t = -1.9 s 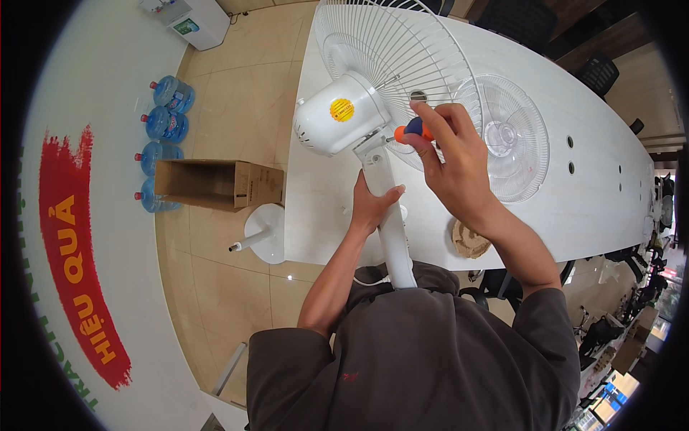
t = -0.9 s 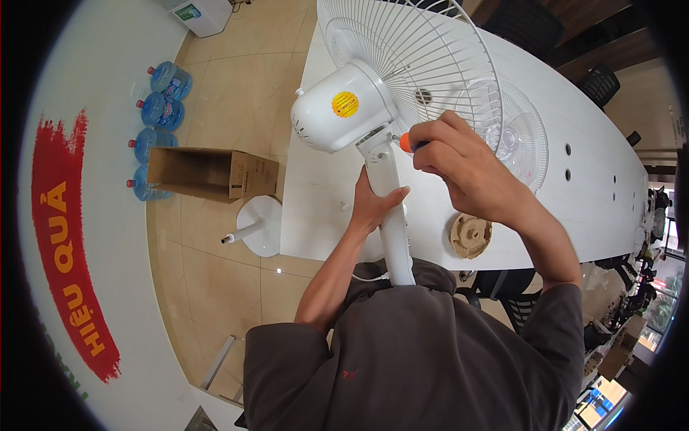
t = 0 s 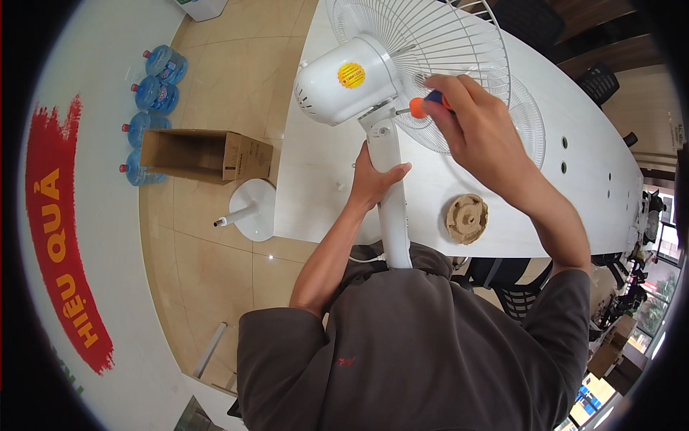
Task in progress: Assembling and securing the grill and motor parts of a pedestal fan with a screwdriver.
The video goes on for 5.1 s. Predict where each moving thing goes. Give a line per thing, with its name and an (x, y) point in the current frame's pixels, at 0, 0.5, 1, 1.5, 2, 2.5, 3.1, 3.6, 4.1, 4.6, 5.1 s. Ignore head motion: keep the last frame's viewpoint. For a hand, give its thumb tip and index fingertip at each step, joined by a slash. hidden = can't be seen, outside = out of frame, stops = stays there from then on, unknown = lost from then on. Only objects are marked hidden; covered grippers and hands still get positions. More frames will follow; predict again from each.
orange and blue screwdriver: (424, 106) (428, 102) (428, 104) (431, 102) (430, 103) (424, 110) (431, 107) (424, 102) (422, 101) (419, 92) (423, 97)
right hand: (433, 115)/(432, 89) (428, 113)/(443, 84) (436, 119)/(439, 97) (444, 111)/(446, 94) (444, 128)/(440, 94) (432, 130)/(430, 96) (437, 119)/(435, 85) (427, 116)/(429, 86) (427, 111)/(424, 79) (426, 99)/(425, 73) (420, 102)/(421, 71)

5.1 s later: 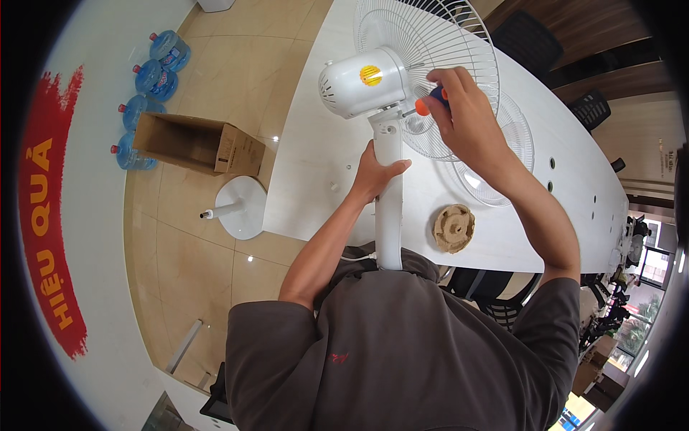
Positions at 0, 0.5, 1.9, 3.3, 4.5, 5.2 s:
white pedestal fan body with motor and rear grill: (382, 86) (384, 86) (381, 87) hidden (386, 87) (357, 98)
orange and blue screwdriver: (428, 102) (429, 102) (428, 108) (427, 100) (445, 109) (437, 201)
right hand: (426, 106)/(430, 79) (428, 111)/(428, 93) (421, 119)/(433, 90) (430, 106)/(431, 85) (445, 111)/(457, 102) (441, 197)/(443, 200)

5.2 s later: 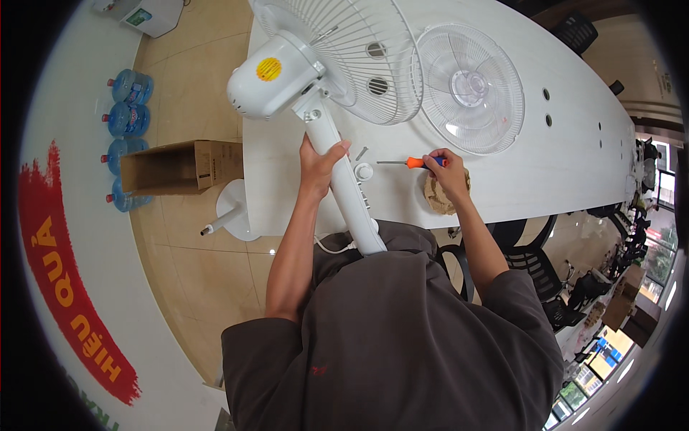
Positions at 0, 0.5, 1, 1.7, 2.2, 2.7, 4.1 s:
white pedestal fan body with motor and rear grill: (296, 82) (291, 82) (296, 79) (299, 75) (301, 74) (305, 79) (308, 89)
orange and blue screwdriver: (421, 163) (413, 160) (409, 173) (440, 164) (454, 133) (391, 98) (328, 90)
left hand: (345, 143)/(332, 133) (343, 145)/(330, 135) (348, 145)/(333, 134) (350, 143)/(335, 130) (349, 142)/(337, 131) (342, 134)/(345, 126) (326, 133)/(361, 136)
right hand: (424, 157)/(428, 159) (414, 167)/(421, 161) (409, 181)/(416, 175) (448, 164)/(449, 162) (432, 124)/(436, 100) (363, 99)/(374, 91) (310, 100)/(317, 89)

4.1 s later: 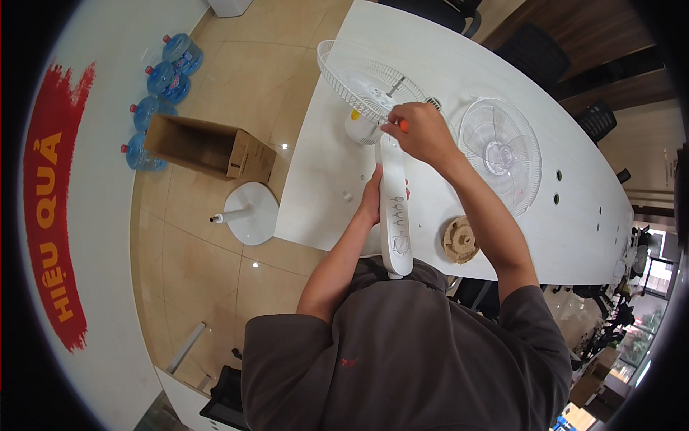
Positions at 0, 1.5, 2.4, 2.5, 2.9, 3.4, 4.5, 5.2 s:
white pedestal fan body with motor and rear grill: (379, 121) (379, 108) (394, 115) (398, 117) (401, 118) (403, 116) (402, 110) (402, 110)
orange and blue screwdriver: (405, 127) (433, 144) (455, 199) (456, 205) (507, 159) (425, 105) stops
left hand: (376, 164)/(403, 176) (393, 180)/(357, 149) (366, 171)/(357, 157) (371, 177)/(359, 156) (374, 189)/(360, 158) (381, 187)/(358, 161) (425, 190)/(405, 147) (430, 193)/(411, 149)
right hand: (388, 131)/(395, 124) (417, 100)/(438, 94) (451, 168)/(466, 161) (451, 174)/(466, 167) (503, 153)/(523, 141) (429, 108)/(439, 92) (437, 110)/(444, 92) (436, 114)/(442, 95)

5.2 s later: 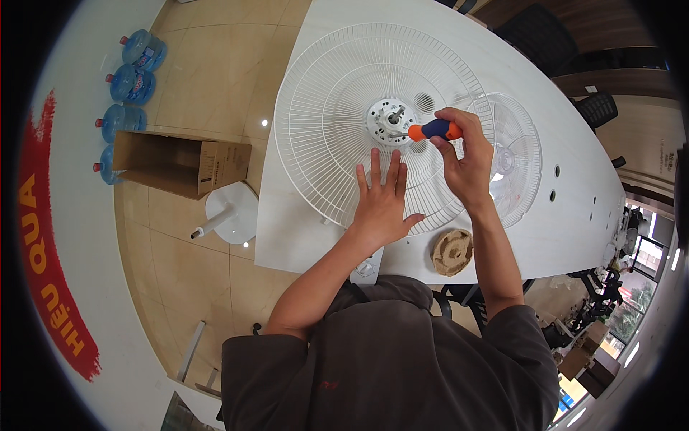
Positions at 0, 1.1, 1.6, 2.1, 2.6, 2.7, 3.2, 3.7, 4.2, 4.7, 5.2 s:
orange and blue screwdriver: (424, 131) (418, 125) (422, 129) (419, 120) (414, 121) (416, 122) (416, 118) (424, 121) (418, 117) stops
right hand: (434, 137)/(443, 116) (428, 131)/(434, 103) (430, 138)/(426, 122) (420, 130)/(418, 98) (428, 119)/(429, 97) (426, 123)/(427, 103) (425, 115)/(421, 98) (433, 97)/(437, 76) (412, 119)/(426, 93) (420, 119)/(431, 93) (417, 115)/(421, 87)

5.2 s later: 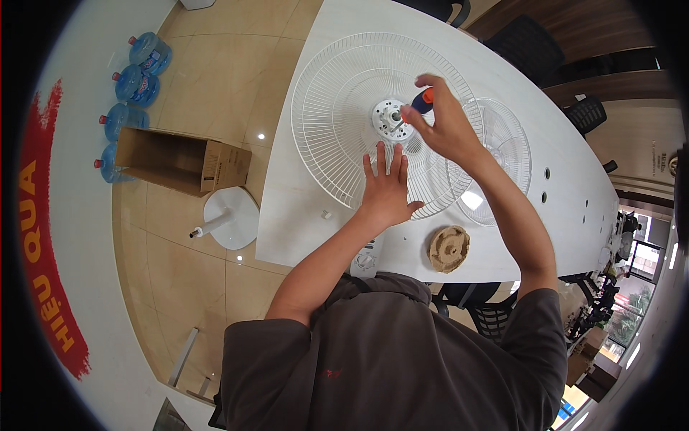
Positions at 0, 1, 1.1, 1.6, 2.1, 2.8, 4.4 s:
right hand: (412, 110)/(416, 85) (416, 113)/(423, 95) (408, 114)/(414, 93) (415, 102)/(412, 80) (425, 103)/(429, 88) (417, 107)/(423, 87) (420, 101)/(428, 85)

